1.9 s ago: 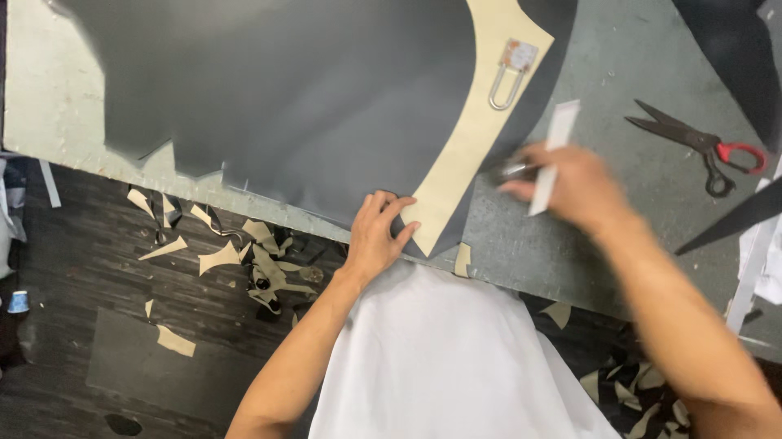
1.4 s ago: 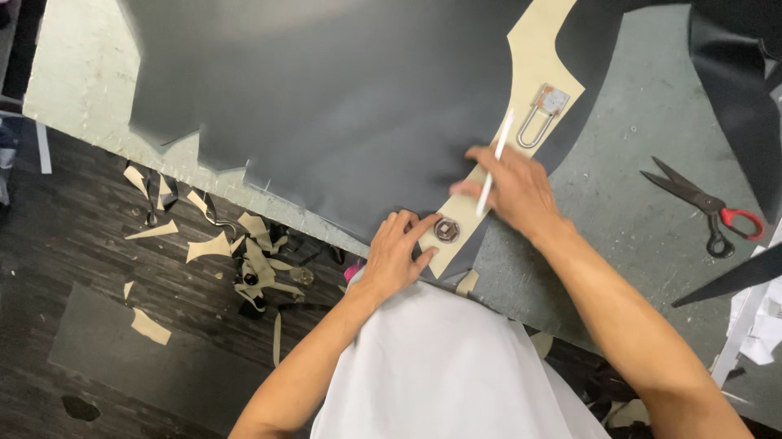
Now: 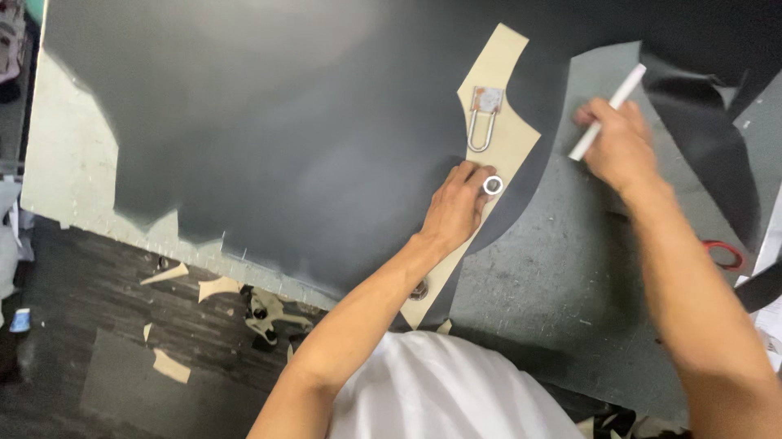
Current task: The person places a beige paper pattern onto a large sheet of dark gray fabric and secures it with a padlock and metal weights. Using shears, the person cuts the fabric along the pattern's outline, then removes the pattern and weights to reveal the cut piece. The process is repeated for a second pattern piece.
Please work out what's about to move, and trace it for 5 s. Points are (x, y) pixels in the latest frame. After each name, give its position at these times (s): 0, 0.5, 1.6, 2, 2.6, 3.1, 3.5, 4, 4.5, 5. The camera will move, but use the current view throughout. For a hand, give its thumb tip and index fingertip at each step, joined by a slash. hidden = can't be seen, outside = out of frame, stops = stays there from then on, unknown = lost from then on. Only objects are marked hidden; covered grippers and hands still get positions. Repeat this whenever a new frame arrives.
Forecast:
metal padlock: (485, 113) (491, 110) (495, 101) stops
white marking pencil: (607, 112) (653, 146) (653, 146) hidden hidden hidden hidden hidden hidden hidden
shears with red and black handles: (711, 251) (711, 251) (681, 269) (479, 371) (396, 388) (398, 378) (398, 378) (397, 377) (404, 364) (409, 359)
left hand: (488, 198)/(494, 172) (485, 109)/(492, 72) (485, 186)/(507, 164) (449, 302)/(459, 267) (410, 306)/(436, 289) stops
right hand: (585, 147)/(581, 122) (664, 188)/(666, 155) (651, 299)/(688, 257) (454, 402)/(461, 381) (364, 430)/(372, 411) (359, 403)/(377, 389) (359, 401)/(377, 387) (360, 400)/(375, 387) (365, 385)/(382, 379) (371, 373)/(386, 369)

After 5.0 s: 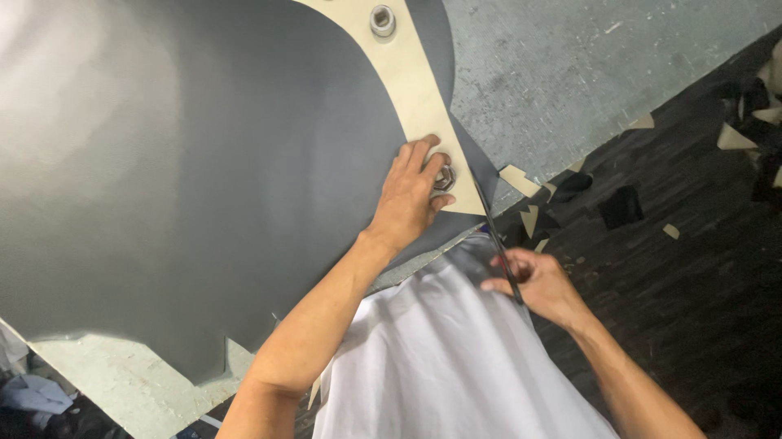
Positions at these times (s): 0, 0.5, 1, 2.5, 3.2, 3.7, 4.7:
shears with red and black handles: (497, 241) (494, 239) (495, 237) (486, 208) (490, 208) (480, 193) (469, 168)
right hand: (485, 287)/(495, 272) (482, 284)/(488, 268) (482, 279)/(491, 265) (469, 244)/(484, 235) (472, 244)/(487, 235) (464, 233)/(475, 226) (453, 207)/(466, 202)

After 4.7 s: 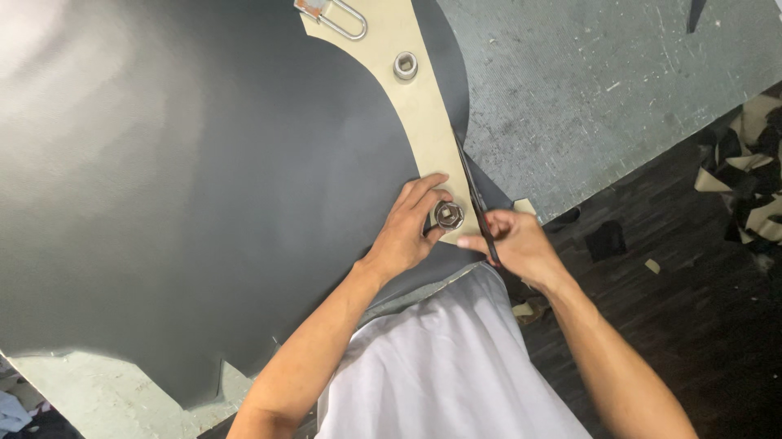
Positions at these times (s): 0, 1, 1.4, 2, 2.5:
shears with red and black handles: (477, 205) (469, 182) (467, 168) (463, 157) (508, 169)
right hand: (460, 242)/(471, 237) (457, 219)/(466, 214) (453, 204)/(462, 200) (448, 189)/(459, 188) (493, 210)/(516, 200)

